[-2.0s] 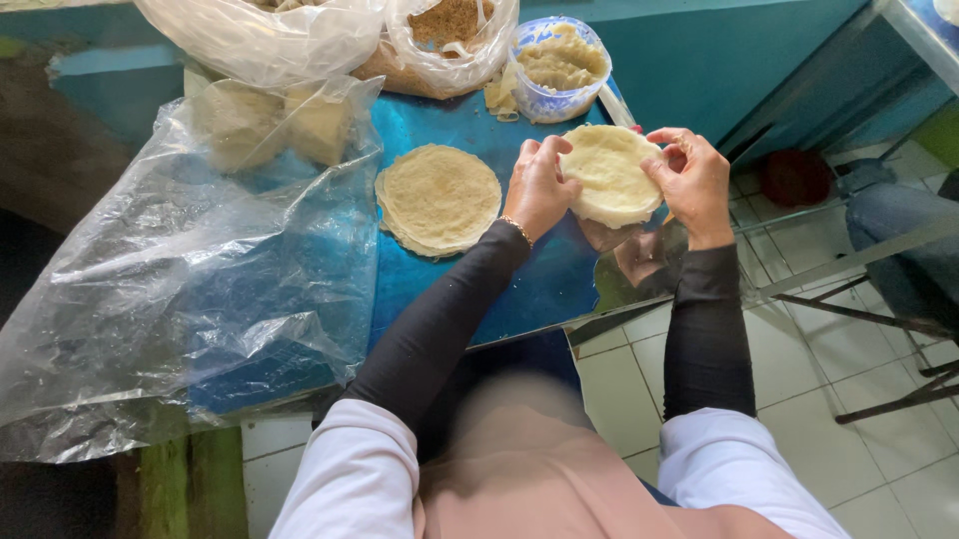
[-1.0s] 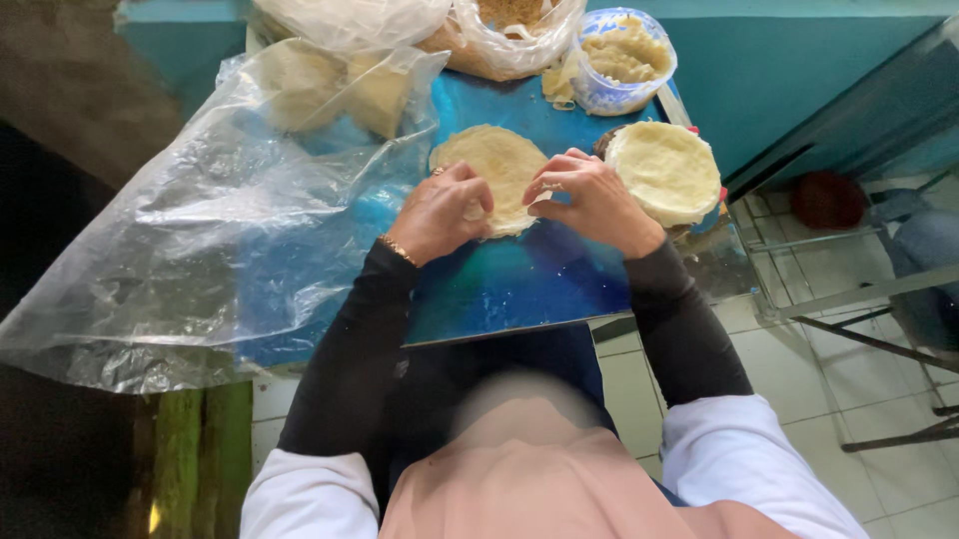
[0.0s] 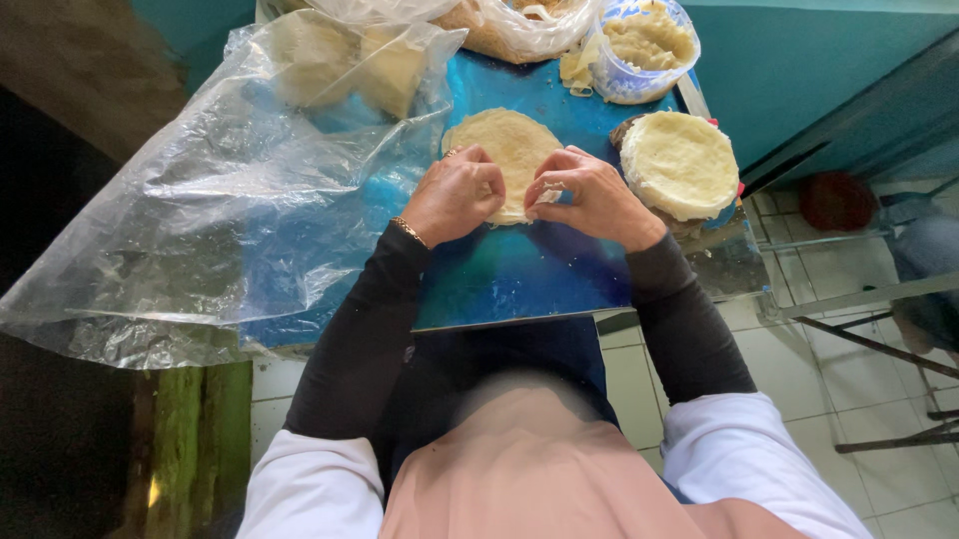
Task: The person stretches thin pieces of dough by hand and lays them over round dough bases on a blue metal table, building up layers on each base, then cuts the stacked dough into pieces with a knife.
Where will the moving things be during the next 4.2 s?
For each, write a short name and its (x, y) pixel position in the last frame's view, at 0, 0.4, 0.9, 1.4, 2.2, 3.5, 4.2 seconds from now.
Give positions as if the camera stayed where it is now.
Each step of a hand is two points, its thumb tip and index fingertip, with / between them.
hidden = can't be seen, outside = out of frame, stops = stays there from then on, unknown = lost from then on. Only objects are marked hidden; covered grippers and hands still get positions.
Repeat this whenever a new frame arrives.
thin round dough sheet: (505, 159) (502, 150) (503, 154) (502, 154) (496, 141) (484, 148) (542, 143)
left hand: (499, 194)/(495, 195) (500, 195)/(495, 191) (490, 187)/(489, 187) (484, 179)/(481, 178) (480, 165)/(479, 160) (474, 121)/(493, 110) (556, 103)/(564, 101)
right hand: (531, 215)/(533, 203) (506, 211)/(517, 195) (500, 203)/(513, 186) (502, 188)/(513, 181) (485, 181)/(498, 167) (486, 131)/(504, 126) (563, 132)/(576, 134)

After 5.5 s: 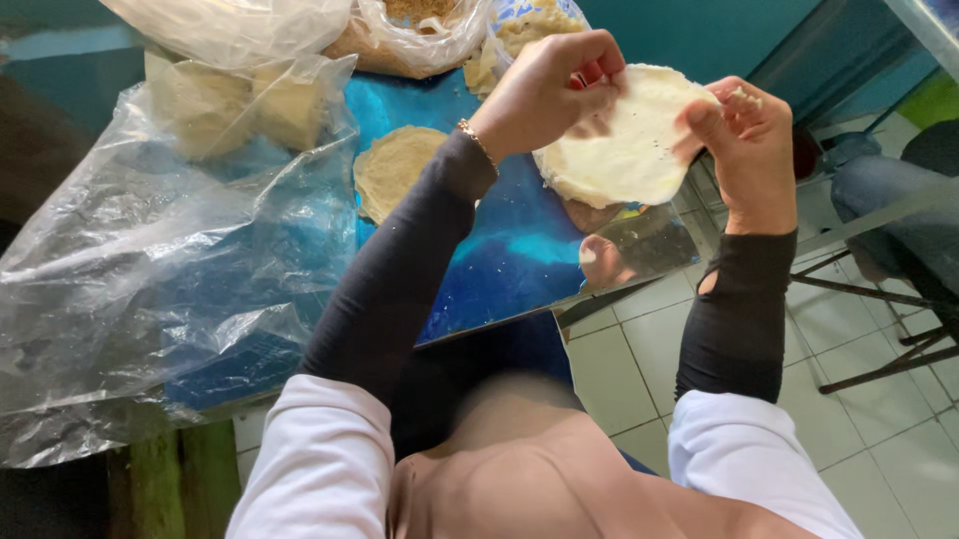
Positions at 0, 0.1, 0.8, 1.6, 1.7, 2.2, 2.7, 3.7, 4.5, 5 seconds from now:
thin round dough sheet: (626, 135) (631, 136) (595, 153) (595, 145) stops
left hand: (607, 93)/(607, 80) (600, 92)/(600, 81) (554, 136)/(555, 93) (584, 205)/(593, 183) (583, 206)/(593, 184) (440, 205)/(435, 186) (429, 207)/(423, 201) (405, 189)/(404, 191) stops
right hand: (690, 107)/(683, 110) (673, 100)/(670, 108) (616, 111)/(624, 102) (621, 171)/(627, 164) (623, 190)/(636, 184) (548, 203)/(547, 188) (459, 209)/(456, 199) (432, 205)/(435, 196) (418, 198)/(425, 192) (417, 192)/(427, 186)

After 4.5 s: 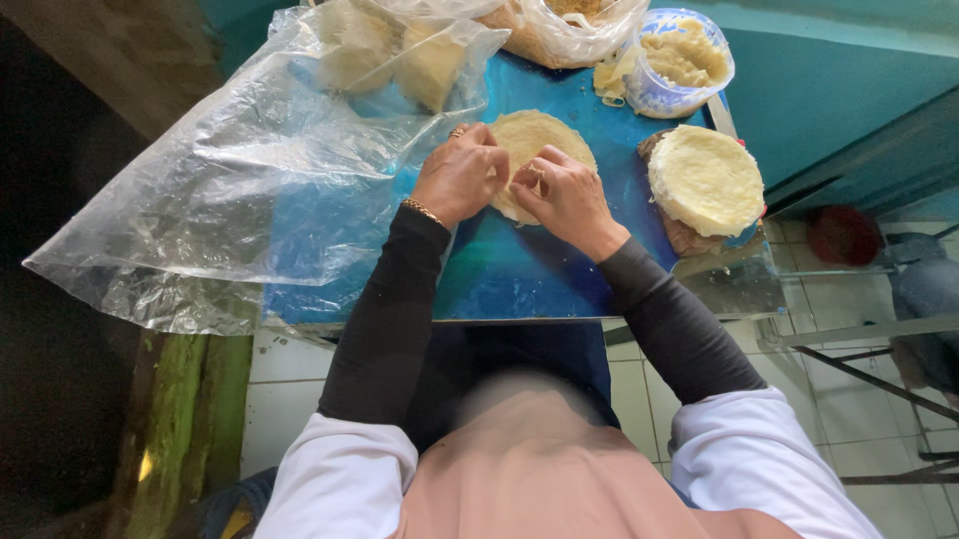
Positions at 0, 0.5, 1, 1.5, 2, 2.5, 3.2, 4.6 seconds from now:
left hand: (500, 175)/(500, 176) (497, 180)/(499, 176) (503, 170)/(500, 166) (505, 156)/(502, 154) (508, 134)/(510, 134) (509, 116)/(511, 118) (519, 115)/(524, 114) (523, 138)/(525, 123)
right hand: (513, 188)/(521, 184) (513, 182)/(524, 179) (515, 181)/(526, 176) (512, 171)/(525, 166) (506, 157)/(524, 142) (517, 147)/(538, 140) (534, 133)/(548, 127) (537, 132)/(525, 119)

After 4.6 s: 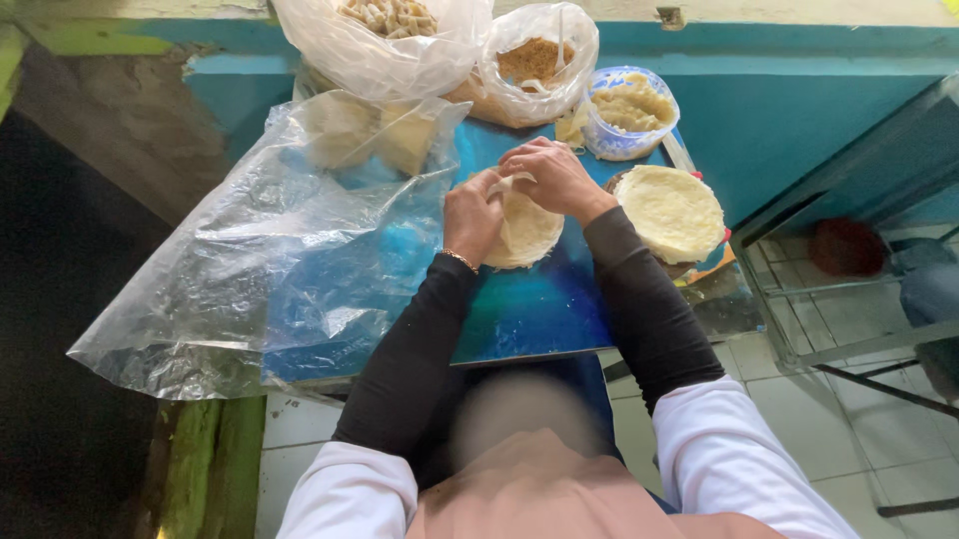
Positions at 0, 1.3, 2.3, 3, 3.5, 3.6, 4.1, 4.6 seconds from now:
left hand: (501, 191)/(502, 178) (510, 194)/(505, 181) (520, 197)/(517, 187) (499, 180)/(488, 158) (514, 230)/(515, 213) (514, 230)/(509, 219) (521, 222)/(518, 213) (524, 222)/(521, 202)
right hand: (513, 185)/(501, 174) (523, 184)/(520, 176) (539, 185)/(536, 177) (508, 233)/(520, 224) (512, 227)/(524, 214) (516, 243)/(529, 223) (524, 223)/(538, 211) (534, 212)/(548, 204)

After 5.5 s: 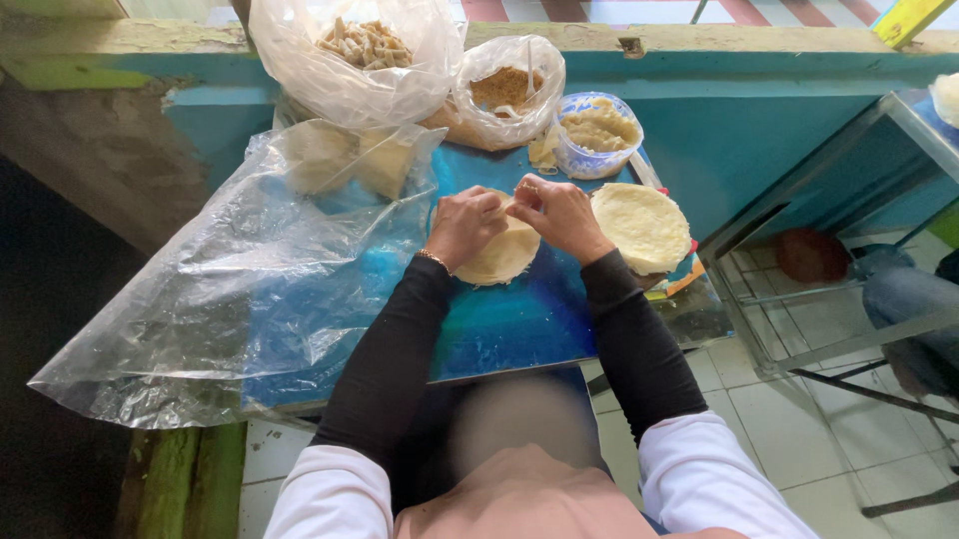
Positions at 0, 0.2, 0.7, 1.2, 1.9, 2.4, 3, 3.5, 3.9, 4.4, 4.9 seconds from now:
thin round dough sheet: (509, 219) (509, 222) (501, 209) (497, 191) (503, 187) (649, 231) (642, 238) (638, 238) (641, 238) (637, 227) (637, 227)
left hand: (506, 221)/(496, 212) (503, 218)/(497, 205) (497, 205)/(487, 193) (488, 188)/(481, 178) (486, 173)/(487, 161) (621, 192)/(619, 195) (613, 200)/(610, 199) (603, 201)/(600, 197) (616, 210)/(613, 197) (503, 259)/(499, 248) (471, 270)/(473, 261)
right hand: (508, 208)/(521, 198) (514, 230)/(524, 208) (512, 208)/(523, 198) (513, 200)/(516, 191) (541, 171)/(538, 161) (683, 192)/(682, 195) (668, 208)/(677, 213) (668, 212)/(679, 213) (667, 213)/(675, 212) (625, 221)/(628, 213) (508, 275)/(509, 268)

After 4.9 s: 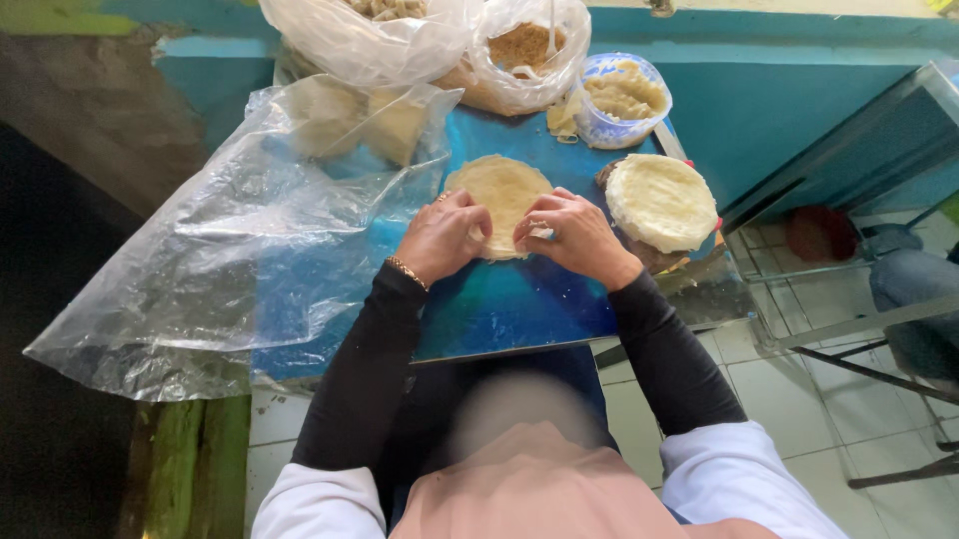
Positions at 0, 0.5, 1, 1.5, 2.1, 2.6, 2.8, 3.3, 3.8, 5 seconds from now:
thin round dough sheet: (501, 202) (498, 199) (494, 196) (496, 183) (500, 172) (513, 148) (524, 128) (644, 127) (662, 201) (662, 205)
left hand: (481, 241)/(482, 231) (489, 231)/(484, 228) (487, 220)/(484, 216) (484, 197)/(479, 193) (468, 171)/(463, 167) (489, 129)/(484, 129) (502, 104)/(493, 102) (622, 117)/(611, 108) (626, 171)/(627, 151) (625, 215)/(631, 184)
right hand: (519, 247)/(520, 239) (507, 246)/(513, 234) (504, 227)/(514, 217) (499, 187)/(512, 179) (502, 140)/(511, 132) (521, 107)/(532, 103) (536, 82)/(547, 81) (672, 102)/(687, 103) (680, 159)/(684, 164) (682, 166)/(685, 160)

